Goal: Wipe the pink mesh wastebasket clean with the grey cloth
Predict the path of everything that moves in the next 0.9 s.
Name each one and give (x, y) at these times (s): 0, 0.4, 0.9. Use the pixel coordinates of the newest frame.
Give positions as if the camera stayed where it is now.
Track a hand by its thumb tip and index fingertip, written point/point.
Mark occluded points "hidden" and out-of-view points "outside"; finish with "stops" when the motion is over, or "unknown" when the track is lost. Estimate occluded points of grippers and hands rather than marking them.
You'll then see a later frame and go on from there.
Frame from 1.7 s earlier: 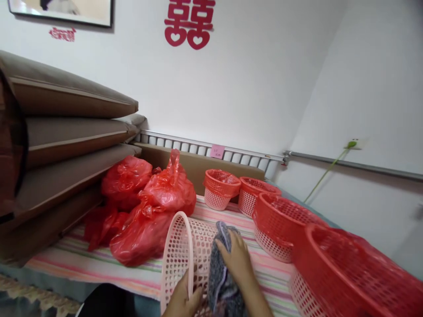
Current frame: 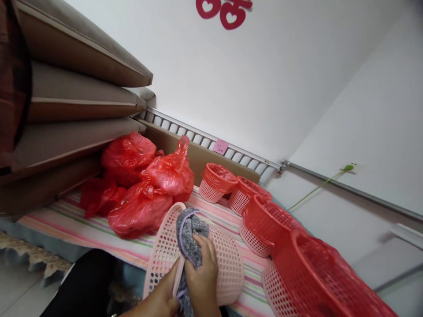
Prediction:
pink mesh wastebasket: (193, 261) (192, 261) (203, 262)
grey cloth: (189, 247) (223, 269) (196, 246)
left hand: (185, 299)/(192, 249) (191, 290)/(195, 246) (202, 295)/(203, 243)
right hand: (196, 257)/(195, 235) (236, 256)/(236, 243) (204, 252)/(204, 231)

